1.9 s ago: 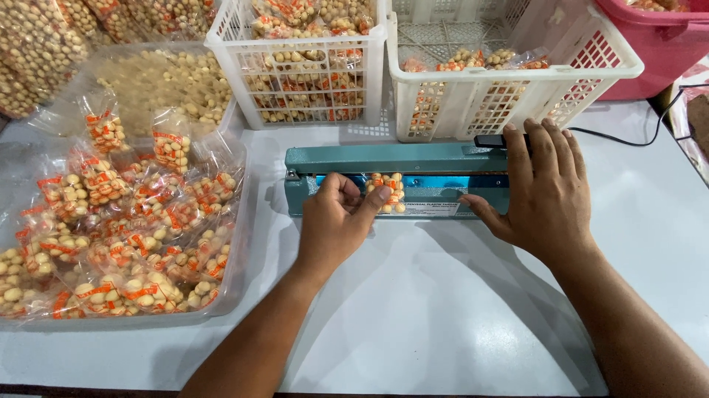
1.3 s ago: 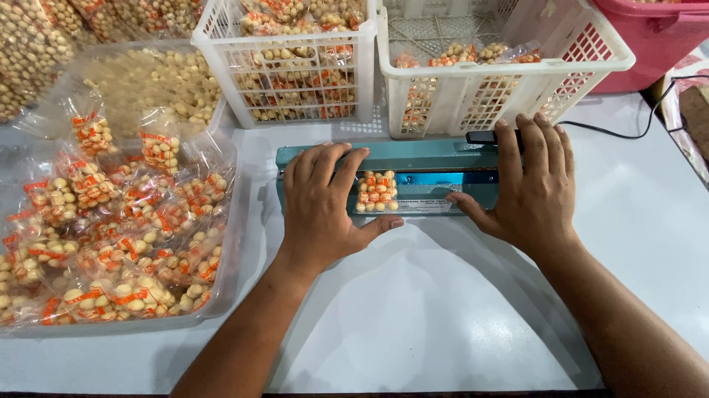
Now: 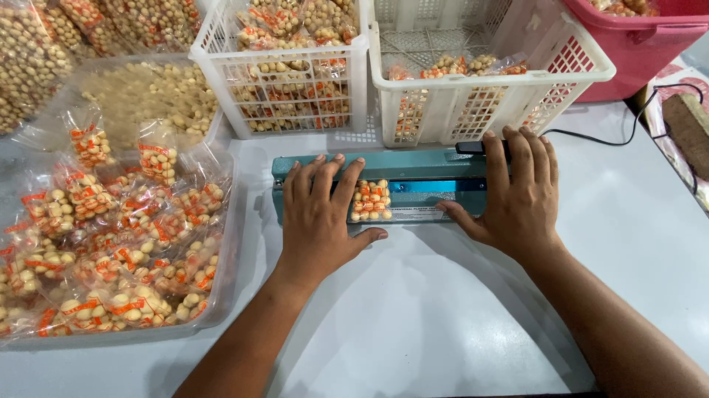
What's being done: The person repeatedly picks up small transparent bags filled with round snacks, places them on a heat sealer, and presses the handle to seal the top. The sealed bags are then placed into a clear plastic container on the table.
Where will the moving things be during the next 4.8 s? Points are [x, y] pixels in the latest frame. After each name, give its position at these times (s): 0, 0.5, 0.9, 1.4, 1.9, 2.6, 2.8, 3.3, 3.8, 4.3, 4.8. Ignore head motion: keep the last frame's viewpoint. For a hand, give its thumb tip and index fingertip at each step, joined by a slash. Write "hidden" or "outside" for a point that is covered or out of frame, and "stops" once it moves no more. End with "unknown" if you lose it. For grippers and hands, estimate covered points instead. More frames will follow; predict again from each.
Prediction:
teal heat sealer with hinged handle: [401, 170] [403, 170] [402, 169] [403, 170] [403, 170] [401, 166] [404, 159] [407, 139] [416, 132] stops
small clear bag of round snacks: [371, 200] [371, 200] [371, 200] [371, 200] [371, 200] [371, 200] [376, 200] [376, 191] [373, 188] [400, 208] [395, 228]
left hand: [390, 235]/[358, 162] [389, 232]/[357, 163] [385, 232]/[361, 161] [383, 232]/[362, 161] [386, 221]/[357, 163] [372, 216]/[366, 163] [374, 219]/[373, 188] [367, 207]/[375, 187] [368, 202]/[366, 183] [381, 244]/[361, 186] [391, 232]/[393, 209]
right hand: [439, 201]/[489, 135] [439, 198]/[490, 135] [443, 198]/[489, 128] [446, 199]/[490, 130] [447, 195]/[492, 136] [452, 189]/[490, 124] [454, 178]/[496, 108] [455, 130]/[494, 64] [397, 207]/[392, 201] [422, 216]/[417, 204] [431, 208]/[424, 207]

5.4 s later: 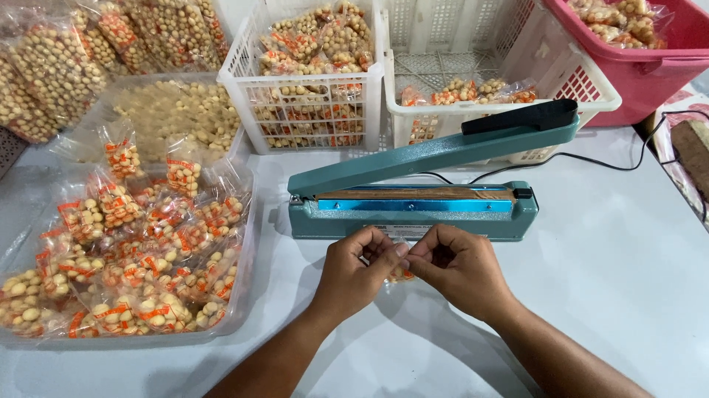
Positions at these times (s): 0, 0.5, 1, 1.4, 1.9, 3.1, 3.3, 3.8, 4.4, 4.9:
small clear bag of round snacks: [400, 266] [403, 272] [399, 269] [399, 281] [399, 261] [394, 238] [387, 236] [388, 236] [395, 236] [683, 111]
left hand: [404, 247]/[394, 256] [397, 250]/[396, 262] [394, 253]/[392, 264] [390, 259]/[388, 275] [389, 254]/[382, 265] [396, 251]/[387, 258] [402, 262]/[392, 267] [394, 264]/[384, 263] [412, 260]/[387, 229] [423, 282]/[405, 235]
right hand: [404, 264]/[412, 260] [413, 259]/[418, 260] [411, 257]/[420, 262] [403, 262]/[407, 258] [412, 252]/[418, 255] [414, 254]/[419, 256] [409, 258]/[417, 257] [408, 266]/[421, 258] [406, 280]/[415, 245] [701, 127]/outside

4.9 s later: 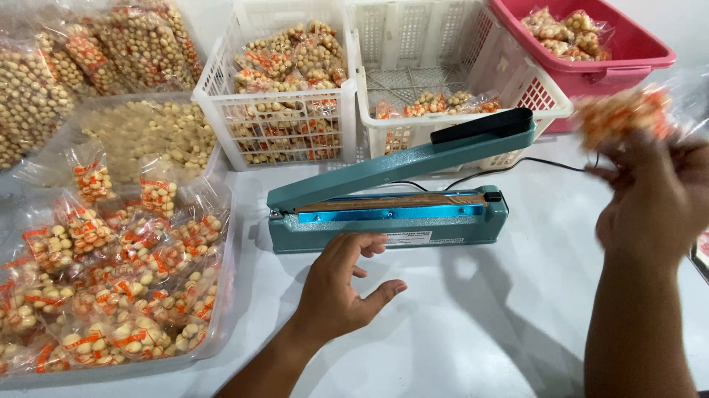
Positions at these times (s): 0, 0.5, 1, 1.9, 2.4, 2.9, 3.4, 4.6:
small clear bag of round snacks: hidden hidden hidden hidden hidden hidden [122, 258] [402, 240]
left hand: [404, 287]/[384, 242] [397, 284]/[382, 240] [346, 274]/[325, 250] [169, 230]/[204, 202] [181, 243]/[194, 239] [154, 277]/[158, 253] [107, 282]/[114, 271] [408, 267]/[379, 203]
right hand: [639, 130]/[654, 132] [540, 99]/[541, 103] [431, 283]/[432, 285] [398, 316]/[401, 312] [397, 315]/[404, 314] [397, 315]/[403, 313] [396, 316]/[405, 314] [400, 269]/[399, 244]

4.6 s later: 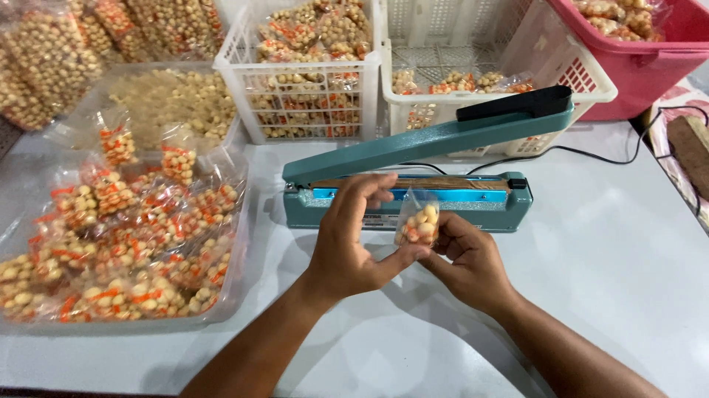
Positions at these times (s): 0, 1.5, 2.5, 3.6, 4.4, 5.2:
small clear bag of round snacks: [419, 222] [416, 243] [412, 237] [413, 242] stops
left hand: [424, 249]/[398, 180] [425, 275]/[417, 222] [418, 278]/[404, 233] [406, 243]/[409, 232] [398, 232]/[400, 227] [416, 254]/[403, 230]
right hand: [414, 251]/[415, 226] [422, 250]/[428, 226] [414, 262]/[422, 231] [426, 241]/[431, 233] [428, 231]/[428, 236] [424, 241]/[422, 236]

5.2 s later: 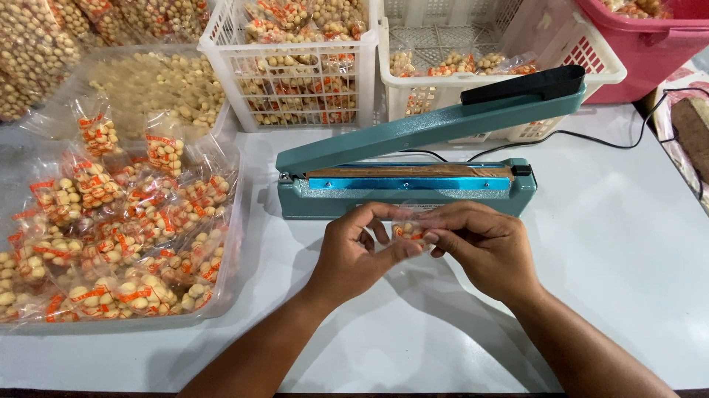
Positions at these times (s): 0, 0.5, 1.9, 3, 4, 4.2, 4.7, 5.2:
teal heat sealer with hinged handle: [423, 129] [423, 129] [423, 129] [423, 129] [414, 150] [412, 153] [410, 158] [409, 165]
small clear bag of round snacks: [410, 233] [406, 238] [375, 211] [377, 199] stops
left hand: [419, 246]/[404, 220] [401, 218]/[390, 219] [359, 191]/[346, 185] [383, 204]/[352, 198] [376, 194]/[349, 205] stops
right hand: [428, 231]/[425, 226] [428, 220]/[431, 227] [396, 185]/[393, 200] [473, 165]/[475, 155] [473, 161]/[497, 110] [474, 168]/[496, 119] [469, 172]/[494, 127] [466, 181]/[492, 136]

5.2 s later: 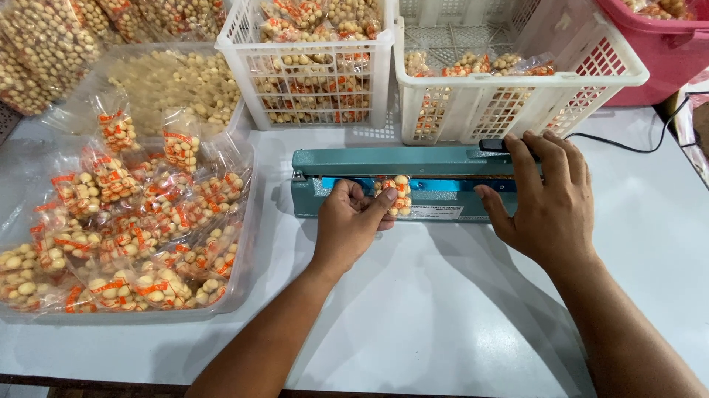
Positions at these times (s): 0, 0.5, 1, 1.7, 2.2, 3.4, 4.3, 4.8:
teal heat sealer with hinged handle: [423, 166] [424, 167] [424, 167] [424, 166] [424, 167] [426, 164] [439, 129] [439, 129]
left hand: [392, 189]/[363, 203] [407, 206]/[374, 174] [417, 231]/[386, 155] [420, 232]/[387, 157] [418, 229]/[388, 157] [414, 223]/[387, 154] [411, 215]/[369, 142] [395, 216]/[380, 176]
right hand: [482, 183]/[510, 138] [470, 185]/[511, 140] [468, 187]/[512, 141] [467, 189]/[513, 142] [462, 194]/[509, 142] [471, 187]/[514, 136] [415, 201]/[417, 209] [391, 181]/[398, 202]

